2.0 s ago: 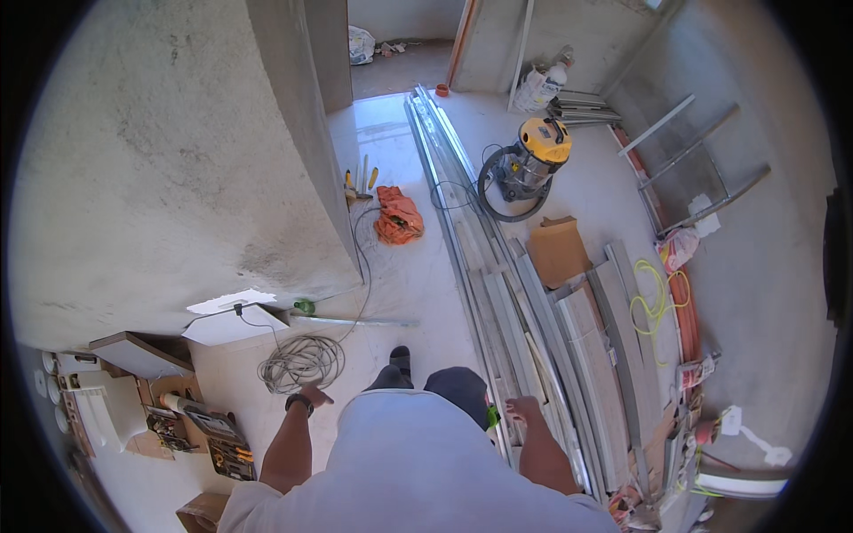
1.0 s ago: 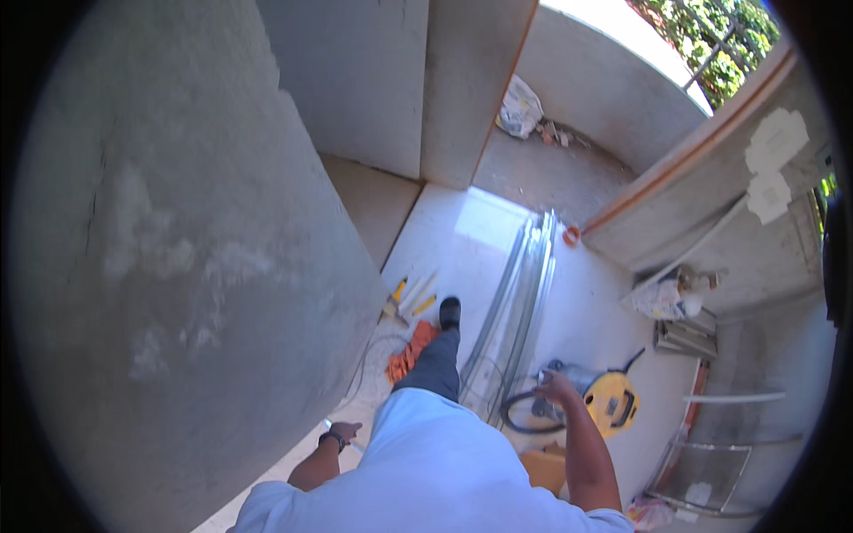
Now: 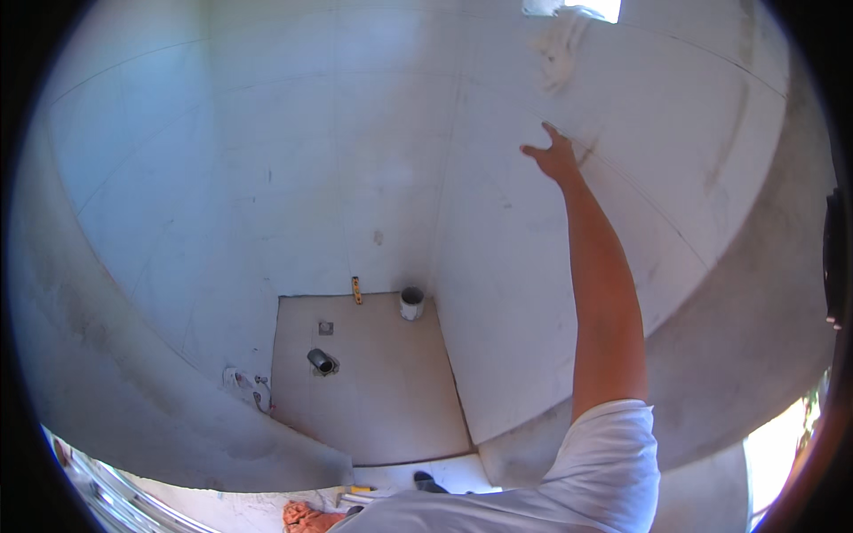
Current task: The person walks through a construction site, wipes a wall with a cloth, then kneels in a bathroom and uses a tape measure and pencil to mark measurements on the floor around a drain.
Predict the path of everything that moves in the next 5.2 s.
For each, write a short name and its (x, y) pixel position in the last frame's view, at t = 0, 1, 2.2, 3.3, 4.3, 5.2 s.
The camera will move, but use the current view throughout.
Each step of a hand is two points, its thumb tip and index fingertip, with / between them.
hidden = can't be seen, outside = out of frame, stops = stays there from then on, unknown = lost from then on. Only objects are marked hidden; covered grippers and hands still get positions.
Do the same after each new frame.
white cloth rag: (560, 51) (456, 421) outside hidden (65, 401) (64, 372)
left hand: (316, 506)/(310, 505) outside outside unknown
right hand: (523, 151)/(546, 124) (484, 434)/(488, 426) outside (109, 426)/(115, 428) (116, 388)/(122, 388) (102, 303)/(106, 309)

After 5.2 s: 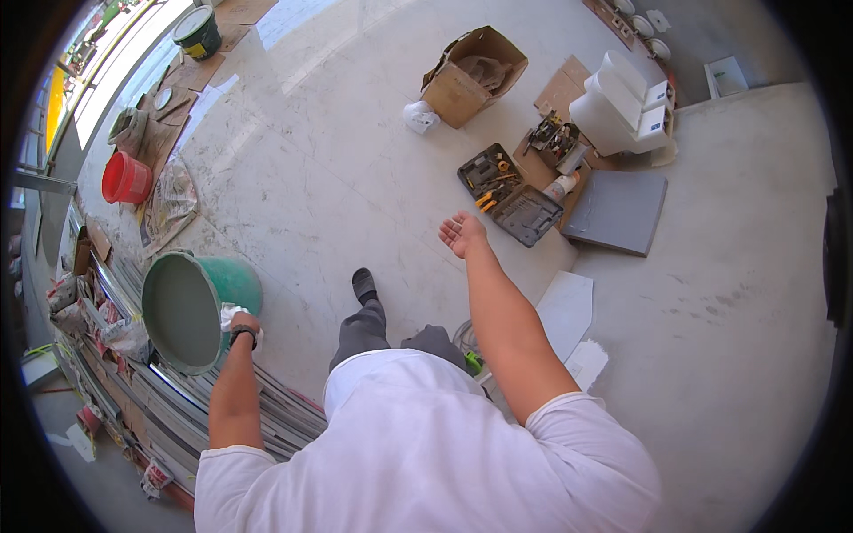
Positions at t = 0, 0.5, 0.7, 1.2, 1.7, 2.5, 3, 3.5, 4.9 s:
white cloth rag: (235, 320) (185, 247) (183, 123) (180, 41) outside outside outside outside (643, 22)
left hand: (254, 307)/(252, 309) (227, 227)/(226, 230) (215, 105)/(216, 108) (209, 31)/(216, 34) outside outside outside outside outside
right hand: (455, 208)/(447, 214) (384, 147)/(391, 139) (371, 127)/(380, 121) (340, 28)/(350, 30) outside outside outside outside (654, 26)/(652, 29)

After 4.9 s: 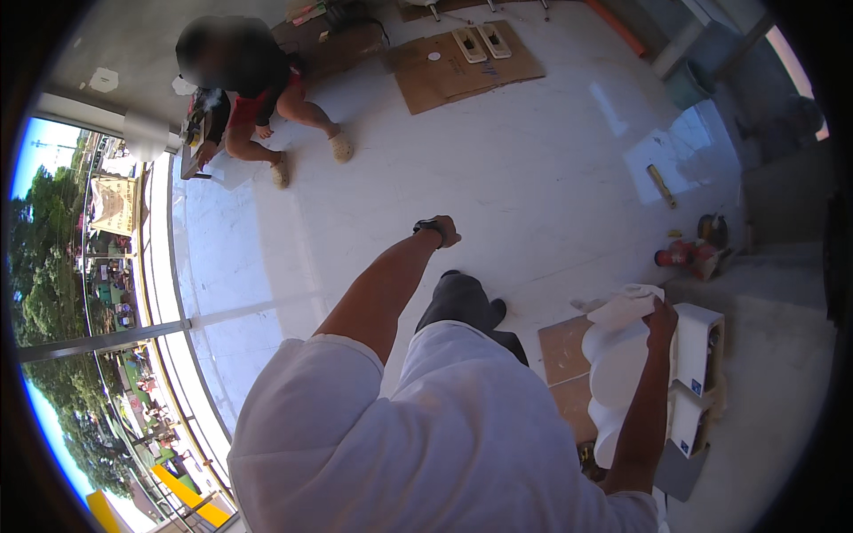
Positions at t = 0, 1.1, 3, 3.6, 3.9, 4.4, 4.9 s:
white cloth rag: (624, 308) (761, 166) (745, 77) (810, 192) (777, 137) (781, 157) (776, 173)
left hand: (461, 239)/(445, 234) (588, 126)/(574, 123) (745, 94)/(742, 99) (759, 109)/(755, 113) (769, 130)/(765, 134) (784, 135)/(784, 141) (789, 114)/(785, 115)
right hand: (656, 297)/(652, 294) (733, 150)/(735, 148) (778, 139)/(776, 138) (804, 182)/(802, 184) (786, 154)/(784, 155) (784, 169)/(781, 170) (776, 169)/(773, 171)

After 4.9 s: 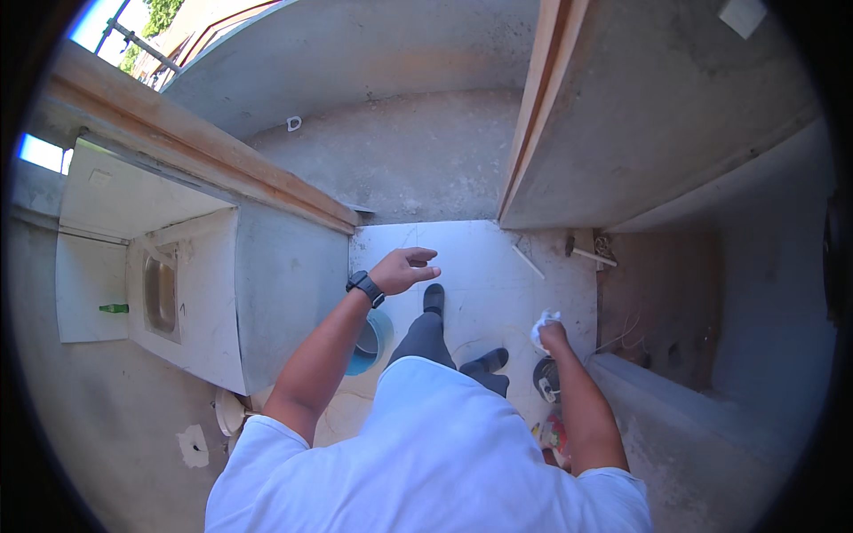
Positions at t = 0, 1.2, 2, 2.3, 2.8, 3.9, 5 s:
white cloth rag: (544, 329) (499, 148) (388, 22) (435, 104) (445, 116) (435, 106) (406, 112)
left hand: (433, 267)/(432, 252) (326, 127)/(317, 120) (407, 104)/(414, 101) (415, 84)/(428, 82) (438, 83)/(438, 101) (404, 86)/(419, 84) (369, 83)/(380, 86)
right hand: (539, 325)/(537, 327) (455, 149)/(458, 154) (406, 50)/(407, 47) (441, 137)/(445, 137) (427, 99)/(435, 102) (430, 102)/(439, 112) (460, 116)/(460, 128)

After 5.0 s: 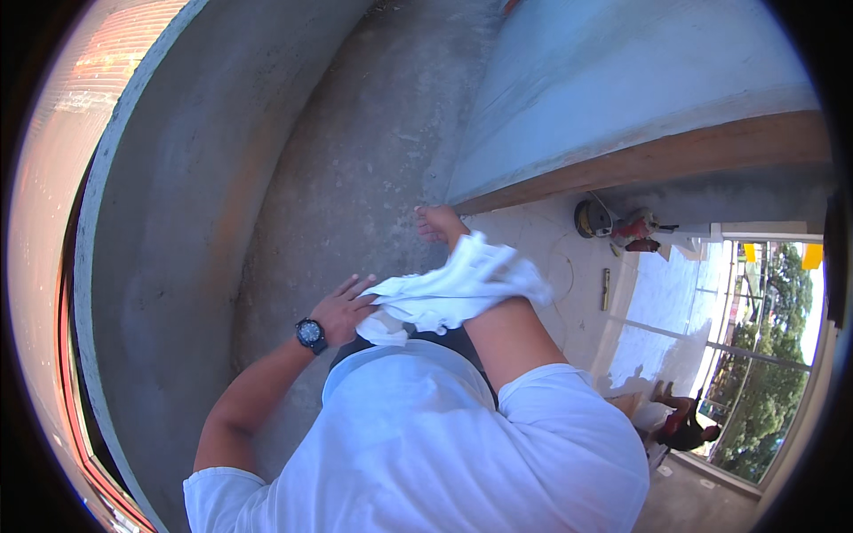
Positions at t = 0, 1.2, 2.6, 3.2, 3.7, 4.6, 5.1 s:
white cloth rag: (453, 290) (324, 255) (416, 187) (449, 170) (433, 196) (521, 277) (533, 382)
left hand: (354, 328)/(367, 312) (354, 264)/(353, 267) (215, 269)/(224, 257) (268, 282)/(263, 275) (269, 274)/(267, 269) (297, 363)/(293, 360) (309, 243)/(306, 248)
right hand: (417, 212)/(421, 219) (351, 283)/(341, 247) (411, 187)/(415, 190) (442, 177)/(447, 167) (419, 206)/(417, 198) (519, 315)/(523, 319) (589, 362)/(590, 360)

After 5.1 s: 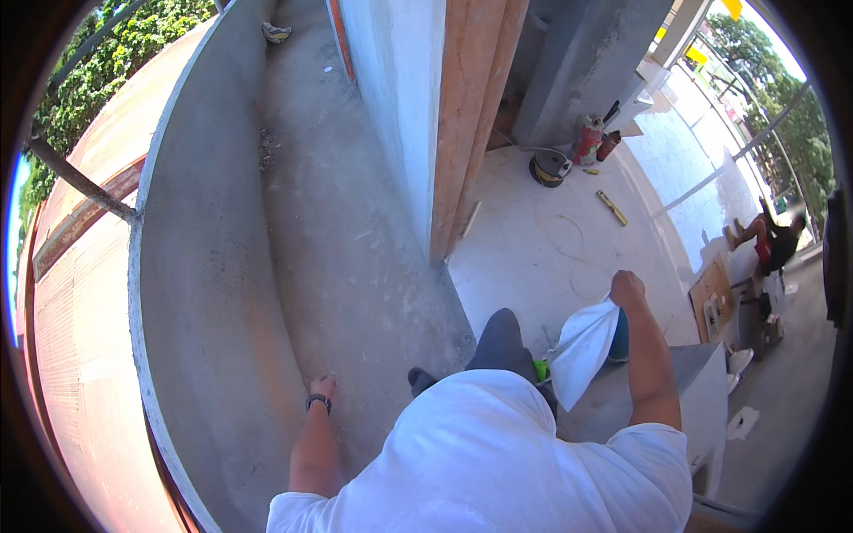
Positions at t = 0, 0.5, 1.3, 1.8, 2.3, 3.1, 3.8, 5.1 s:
white cloth rag: (582, 346) (618, 258) (645, 128) (789, 145) (727, 274) (693, 143) (714, 194) (714, 145)
left hand: (333, 371)/(335, 375) (392, 374)/(390, 379) (486, 295)/(476, 301) (541, 145)/(536, 152) (609, 212)/(603, 221) (643, 149)/(638, 154) (671, 186)/(665, 193) (704, 135)/(702, 137)

